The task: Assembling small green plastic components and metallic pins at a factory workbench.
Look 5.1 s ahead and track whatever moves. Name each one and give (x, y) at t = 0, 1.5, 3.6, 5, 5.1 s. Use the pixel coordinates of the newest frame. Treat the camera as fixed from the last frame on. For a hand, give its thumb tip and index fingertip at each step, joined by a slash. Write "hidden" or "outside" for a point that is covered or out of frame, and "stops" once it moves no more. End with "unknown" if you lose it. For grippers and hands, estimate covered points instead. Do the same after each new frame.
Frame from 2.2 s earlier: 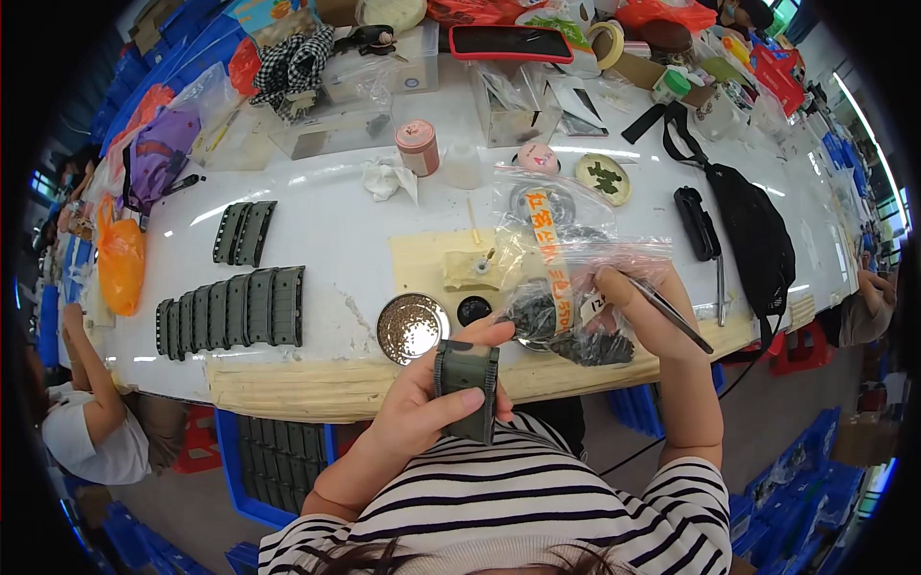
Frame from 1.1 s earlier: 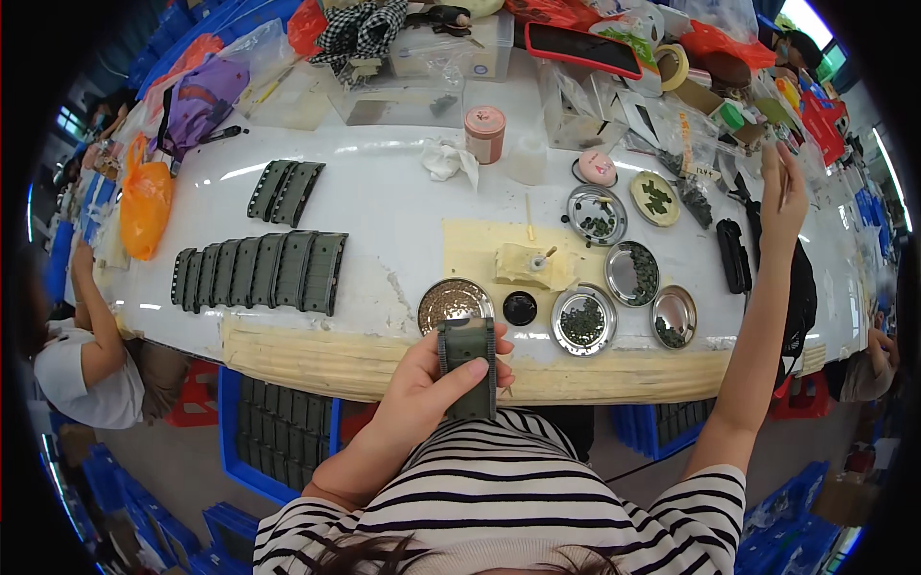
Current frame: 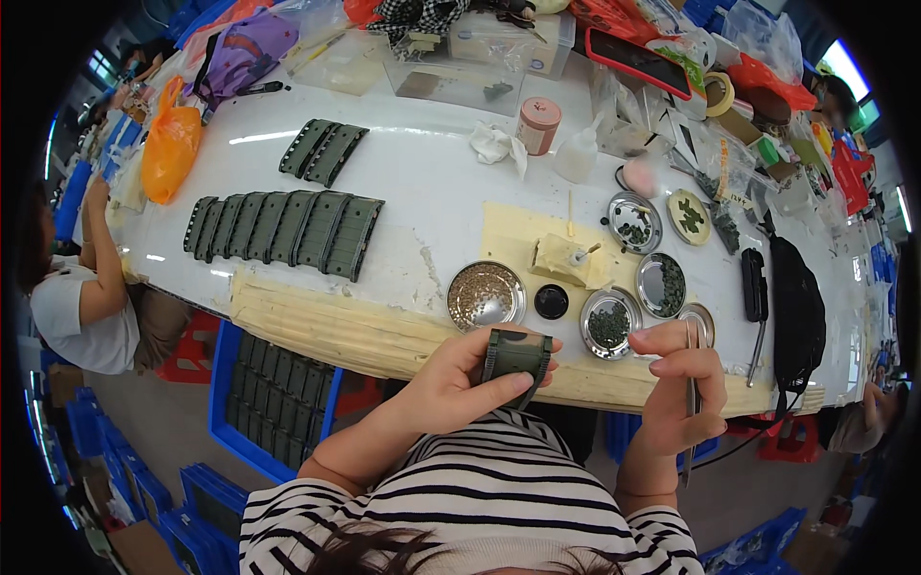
green plastic hull component: (515, 368) (493, 361) hidden (494, 318) (497, 321)
metal tweezers: (691, 395) (646, 344) (620, 348) (628, 321) (649, 324)
thin glue applicator pin: (591, 250) (593, 265) (555, 305) (602, 253) (607, 260)
left hand: (525, 383)/(546, 347) (482, 313)/(522, 327) unknown
right hand: (728, 444)/(655, 365) (600, 287)/(600, 271) (576, 294)/(570, 288) (612, 258)/(618, 250) (624, 264)/(632, 257)

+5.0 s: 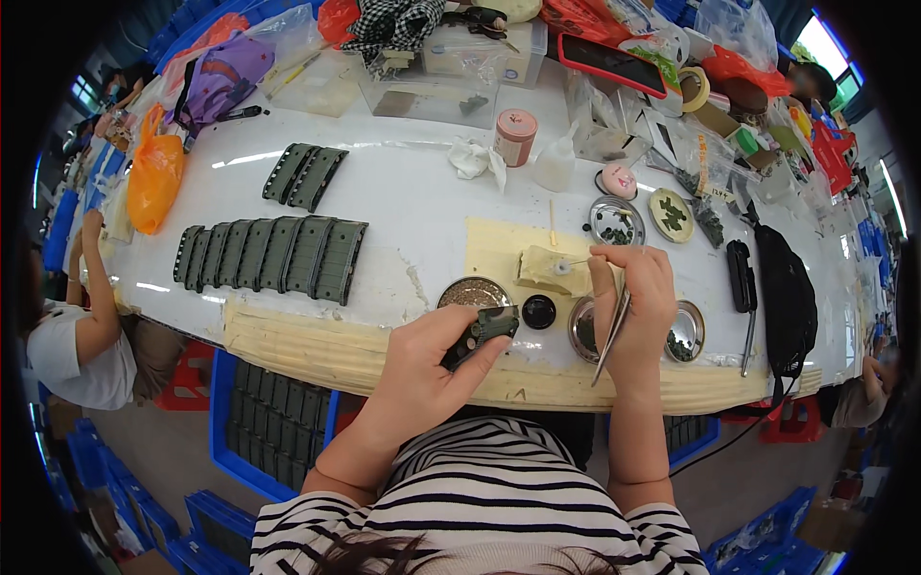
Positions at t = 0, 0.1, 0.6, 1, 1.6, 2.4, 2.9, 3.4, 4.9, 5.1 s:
green plastic hull component: (482, 332) (485, 335) (490, 326) (489, 329) (481, 330) (476, 330) (474, 329) (474, 329) (498, 338) (504, 336)
metal tweezers: (614, 325) (635, 327) (615, 364) (615, 366) (614, 366) (610, 373) (605, 377) (605, 376) (642, 373) (631, 397)
thin glue applicator pin: (584, 260) (589, 267) (548, 343) (551, 346) (547, 348) (548, 351) (550, 350) (550, 349) (576, 270) (576, 270)
left hand: (495, 346)/(491, 323) (495, 347)/(496, 313) (481, 351)/(513, 299) (486, 346)/(519, 302) (479, 346)/(514, 303) (478, 341)/(513, 306) (480, 341)/(514, 303) (480, 340)/(515, 305) (519, 360)/(522, 335) (519, 353)/(523, 323)
right hand: (594, 264)/(600, 256) (606, 269)/(613, 262) (573, 317)/(565, 312) (578, 318)/(566, 314) (574, 323)/(563, 319) (560, 333)/(559, 329) (551, 341)/(557, 332) (555, 339)/(557, 330) (584, 375)/(614, 320) (581, 451)/(596, 374)

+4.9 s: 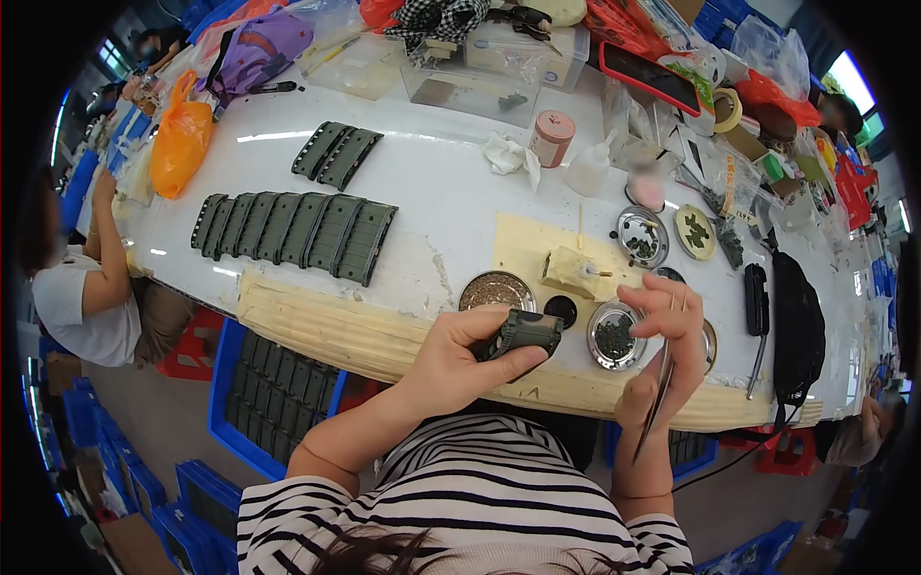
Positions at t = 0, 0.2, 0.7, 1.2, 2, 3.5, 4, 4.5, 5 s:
green plastic hull component: (521, 333) (527, 332) (533, 322) (532, 325) (483, 285) (488, 300) stops
metal tweezers: (661, 381) (649, 403) (604, 400) (596, 398) (646, 326) (638, 338) (630, 333) (644, 394) (636, 389)
thin glue applicator pin: (604, 275) (604, 275) (604, 275) (604, 275) (608, 273) (605, 272) (600, 270) (596, 357) (586, 352)
left hand: (539, 357)/(544, 333) (540, 351)/(547, 321) (523, 346)/(541, 290) (524, 351)/(542, 294) (501, 297)/(528, 262) (507, 312)/(541, 294) (508, 312)/(541, 294) (512, 317)/(541, 295) (515, 319)/(543, 300)
right hand: (607, 376)/(638, 327) (599, 451)/(616, 378) (549, 363)/(587, 375) (544, 363)/(580, 372) (621, 284)/(631, 261) (615, 278)/(624, 266) (605, 278)/(615, 266) (587, 355)/(610, 339) (577, 349)/(600, 336)

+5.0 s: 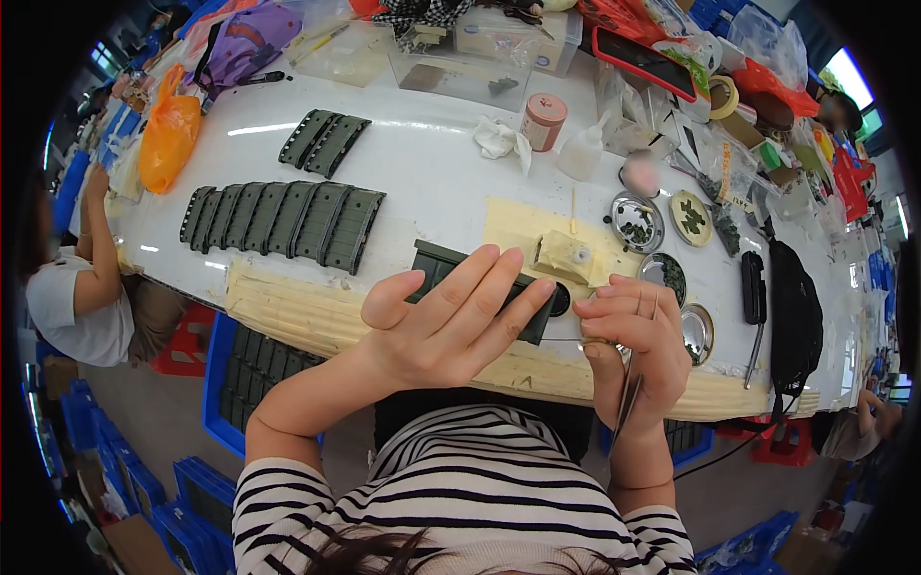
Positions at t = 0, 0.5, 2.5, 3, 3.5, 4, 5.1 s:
green plastic hull component: (482, 292) (424, 272) (384, 245) stops
green plastic hull component: (338, 145) (338, 145) (338, 145) (338, 145) (340, 135) (370, 142) (484, 317)
metal tweezers: (632, 378) (623, 312) (670, 370) (693, 376) (701, 392) (708, 392) hidden
thin glue applicator pin: (578, 339) (593, 251) (589, 242) stops
left hand: (505, 306)/(533, 286) (418, 247)/(451, 233) unknown
right hand: (569, 336)/(593, 323) (600, 253)/(612, 239) (628, 328)/(646, 299) (663, 333)/(674, 300) (713, 383)/(685, 316) (711, 416)/(683, 322) (586, 392)/(616, 310)

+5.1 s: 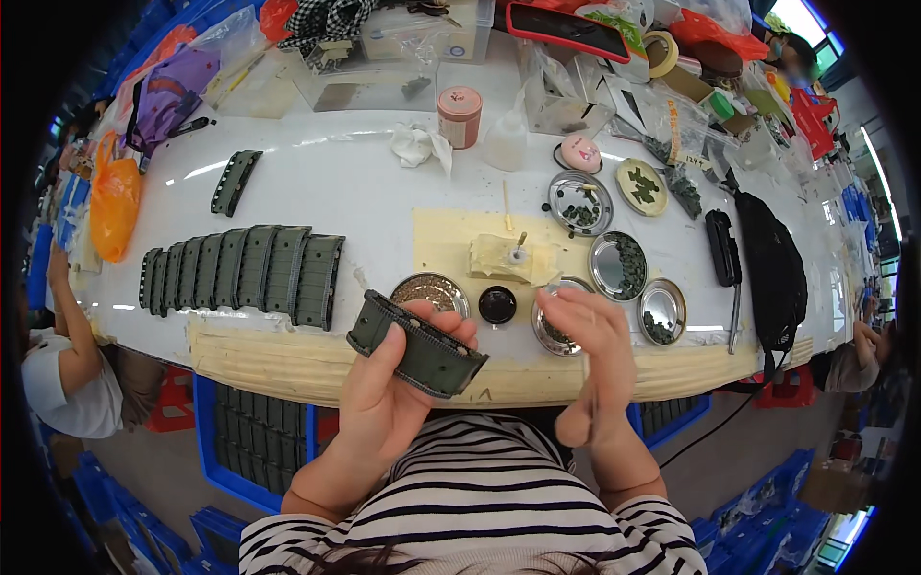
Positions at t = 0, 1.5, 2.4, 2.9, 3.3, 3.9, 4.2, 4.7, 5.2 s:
green plastic hull component: (416, 345) (442, 351) (448, 352) (447, 352) (469, 358) (471, 373) (470, 374) (468, 368) (465, 367)
metal tweezers: hidden (615, 313) (614, 311) (638, 335) (599, 363) (564, 429) (561, 428) (556, 432) (554, 431)
left hand: (388, 328)/(424, 302) (437, 340)/(457, 344) (444, 343)/(461, 353) (454, 343)/(470, 351) (481, 345)/(494, 356) (470, 337)/(482, 369) stops
right hand: (537, 407)/(561, 311) (574, 302)/(575, 299) (575, 303)/(575, 302) (577, 323)/(569, 317) (529, 364)/(519, 354) (498, 442)/(500, 388) (495, 439)/(499, 389) (490, 434)/(495, 385) (489, 431)/(495, 383)

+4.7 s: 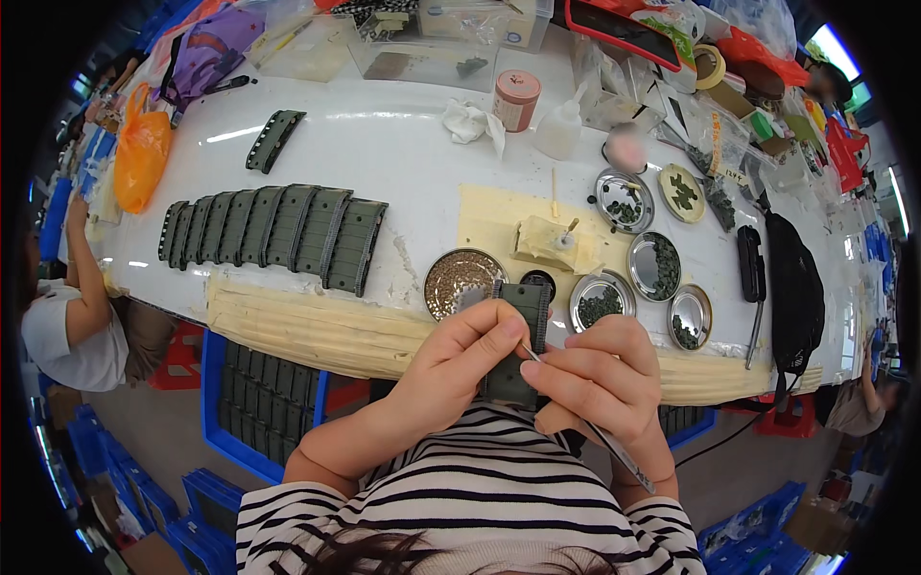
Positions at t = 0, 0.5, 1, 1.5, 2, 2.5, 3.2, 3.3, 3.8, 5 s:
green plastic hull component: (515, 345) (513, 343) (508, 346) (443, 310) (429, 302) (439, 305) (461, 304) (462, 304) stops
metal tweezers: (590, 420) (588, 419) (628, 400) (613, 317) (604, 314) (600, 316) (618, 361) (617, 357) (610, 357) (608, 362)
left hand: (512, 322)/(517, 352) (512, 322)/(517, 351) (506, 322)/(520, 289) (445, 304)/(457, 258) (425, 291)/(437, 257) (436, 297)/(446, 262) (456, 294)/(472, 264) (456, 296)/(474, 265) (457, 295)/(474, 264) (464, 291)/(480, 274)
right hand: (522, 417)/(535, 367) (521, 413)/(535, 365) (563, 395)/(566, 351) (576, 295)/(565, 291) (565, 295)/(559, 289) (563, 296)/(557, 290) (607, 356)/(551, 319) (602, 350)/(550, 318) (584, 343)/(545, 316) (587, 361)/(545, 322)

